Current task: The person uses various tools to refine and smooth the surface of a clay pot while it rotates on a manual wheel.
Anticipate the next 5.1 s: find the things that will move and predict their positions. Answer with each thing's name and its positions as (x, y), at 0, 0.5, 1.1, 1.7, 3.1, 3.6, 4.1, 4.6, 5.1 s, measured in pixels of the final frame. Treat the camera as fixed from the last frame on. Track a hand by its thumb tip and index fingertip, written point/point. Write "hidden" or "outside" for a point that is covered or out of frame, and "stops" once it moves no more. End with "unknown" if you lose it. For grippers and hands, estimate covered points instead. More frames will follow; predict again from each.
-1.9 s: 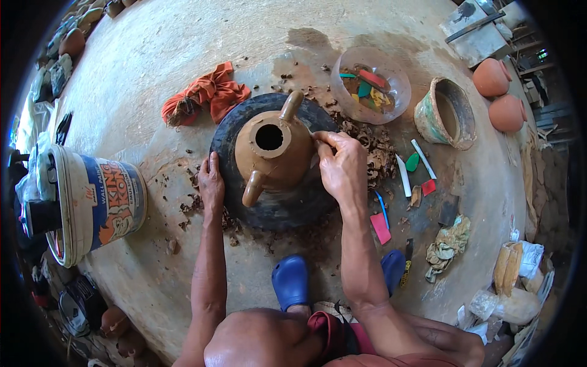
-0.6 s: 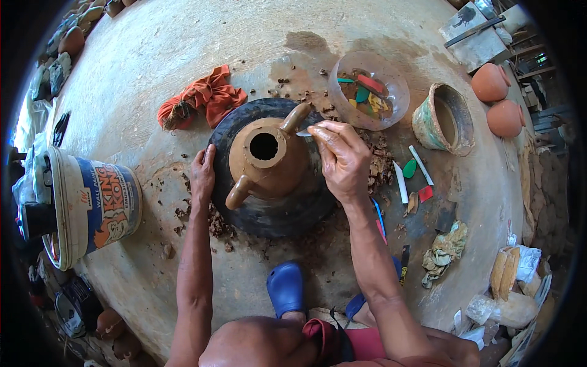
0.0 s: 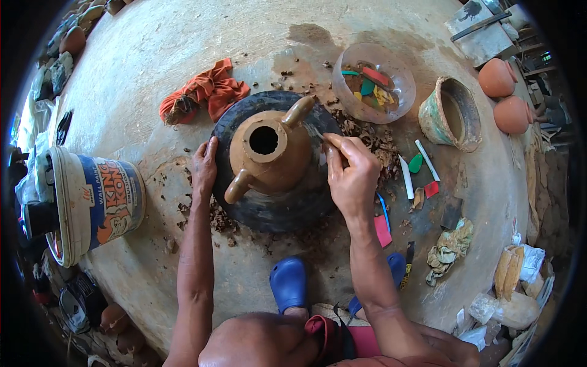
two-handled wet clay pot: (270, 151) (274, 149) (280, 150) (283, 149) (283, 149) (276, 151) (279, 150) (278, 150) (271, 150)
small pale blue plastic scraper: (319, 136) (288, 149) (306, 152) (324, 139) (324, 147) (294, 149) (313, 151) (331, 123) (304, 157)
left hand: (213, 137)/(219, 142) (214, 170)/(218, 175) (227, 191)/(222, 192) (237, 201)/(229, 197) (215, 167)/(215, 167) (219, 179)/(218, 181) (233, 200)/(223, 201) (227, 195)/(218, 193) (218, 173)/(215, 172)
right hand: (329, 148)/(326, 137) (297, 139)/(295, 132) (314, 138)/(310, 142) (333, 127)/(332, 130) (331, 136)/(329, 130) (300, 134)/(296, 129) (321, 141)/(319, 135) (340, 113)/(335, 110) (317, 165)/(310, 154)

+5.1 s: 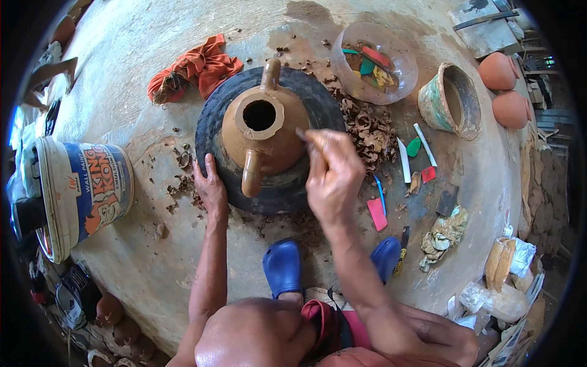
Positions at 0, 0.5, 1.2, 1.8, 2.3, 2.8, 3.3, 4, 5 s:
two-handled wet clay pot: (265, 128) (267, 127) (268, 124) (251, 129) (247, 126) (252, 127) (253, 126) stops
small pale blue plastic scraper: (302, 135) (312, 129) (332, 99) (307, 139) (306, 121) (310, 134) (307, 116) (297, 145) (313, 128)
left hand: (209, 154)/(206, 152) (217, 173)/(212, 171) (243, 188)/(228, 183) (205, 155)/(199, 159) (212, 172)/(208, 168) (201, 160)/(205, 154) (199, 158)/(206, 152) (224, 184)/(219, 177) (222, 184)/(227, 182)
right hand: (315, 144)/(308, 132) (317, 134)/(315, 130) (343, 95)/(340, 88) (319, 144)/(312, 135) (313, 125)/(309, 118) (319, 143)/(318, 132) (316, 131)/(312, 118) (309, 154)/(308, 142) (321, 142)/(321, 133)

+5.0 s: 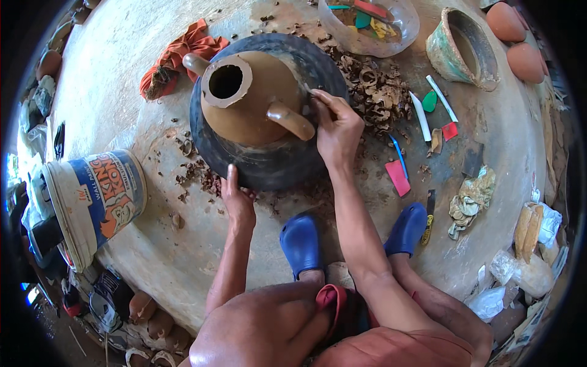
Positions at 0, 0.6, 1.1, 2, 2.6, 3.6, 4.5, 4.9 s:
two-handled wet clay pot: (251, 98) (247, 101) (253, 100) (245, 101) (240, 107) (255, 101) (252, 98) (251, 96)
small pale blue plastic scraper: (308, 92) (291, 118) (291, 95) (284, 136) (294, 111) (305, 117) (301, 117) (300, 117)
left hand: (225, 166)/(232, 164) (288, 173)/(305, 182) (239, 165)/(244, 166) (228, 168)/(234, 167) (210, 155)/(213, 144) (243, 166)/(252, 170) (265, 178)/(280, 180) (204, 152)/(210, 149)
right hand: (320, 105)/(318, 96) (302, 112)/(303, 99) (302, 106)/(299, 92) (294, 142)/(292, 129) (309, 115)/(301, 107) (313, 124)/(308, 115) (305, 125)/(303, 116) (304, 129)/(300, 119)

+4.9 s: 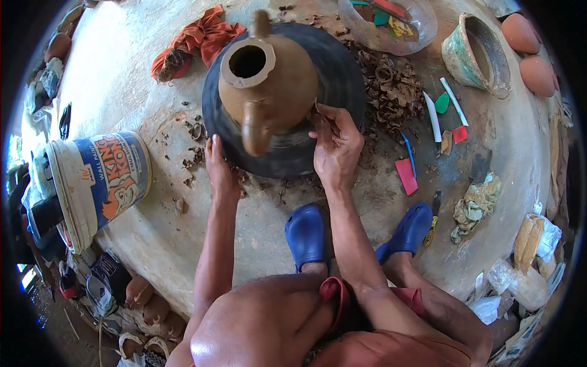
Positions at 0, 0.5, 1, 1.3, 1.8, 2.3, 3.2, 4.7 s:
two-handled wet clay pot: (267, 83) (264, 84) (264, 86) (271, 85) (268, 88) (276, 88) (283, 88) (299, 86)
small pale blue plastic scraper: (316, 107) (309, 112) (280, 136) (402, 109) (406, 102) (311, 67) (304, 68) (299, 57)
left hand: (216, 136)/(221, 134) (211, 127)/(214, 123) (216, 128)/(215, 124) (212, 124)/(215, 122) (208, 111)/(214, 110) (211, 102)/(215, 103) (213, 104)/(217, 102) (297, 171)/(302, 175)
right hand: (320, 119)/(317, 109) (313, 120)/(314, 110) (303, 140)/(298, 129) (410, 110)/(411, 100) (414, 104)/(416, 96) (315, 80)/(315, 67) (306, 49)/(300, 44) (325, 65)/(299, 52)

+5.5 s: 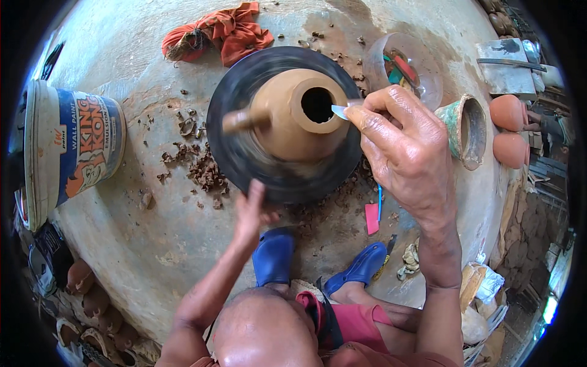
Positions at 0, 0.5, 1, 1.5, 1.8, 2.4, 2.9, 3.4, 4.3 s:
round black pottery wheel: (285, 125) (282, 126) (283, 125) (283, 124) (282, 125) (284, 124) (278, 122) (278, 123) (272, 122)
small pale blue plastic scraper: (340, 112) (335, 112) (333, 114) (343, 129) (331, 149) (370, 182) stops
left hand: (257, 183)/(260, 186) (264, 190)/(270, 194) (212, 141)/(211, 134) (211, 138)/(211, 128) (212, 141)/(212, 131) (226, 150)/(221, 144) (209, 107)/(203, 105) (210, 112)/(205, 113) (205, 117)/(201, 114)
right hand: (372, 131)/(349, 110) (369, 130)/(350, 111) (370, 134)/(350, 115) (369, 139)/(356, 123) (351, 164)/(342, 156) (394, 174)/(394, 172) (378, 143)/(379, 143) (344, 99)/(349, 91) (349, 113)/(353, 108)

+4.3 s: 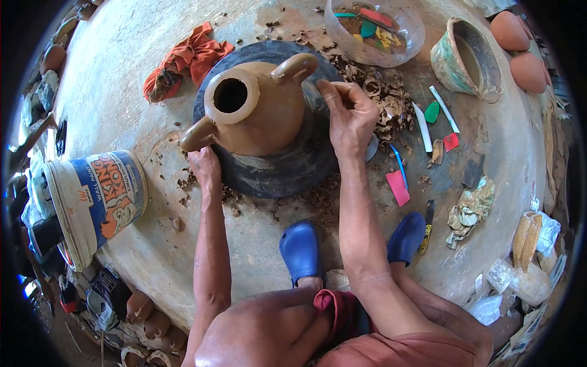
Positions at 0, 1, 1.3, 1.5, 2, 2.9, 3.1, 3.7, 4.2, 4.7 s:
left hand: (204, 137)/(203, 135) (202, 130)/(202, 128) (205, 132)/(205, 126) (205, 134)/(204, 126) (204, 133)/(204, 124) (203, 129)/(204, 121) (203, 126)/(206, 120) (202, 122)/(200, 119) stops
right hand: (318, 84)/(322, 77) (318, 78)/(327, 76) (286, 76)/(311, 52) (321, 57)/(328, 51) (298, 61)/(308, 57) (300, 74)/(305, 49) (308, 80)/(306, 58) (311, 78)/(311, 57) (306, 81)/(306, 65) (323, 89)/(327, 82)

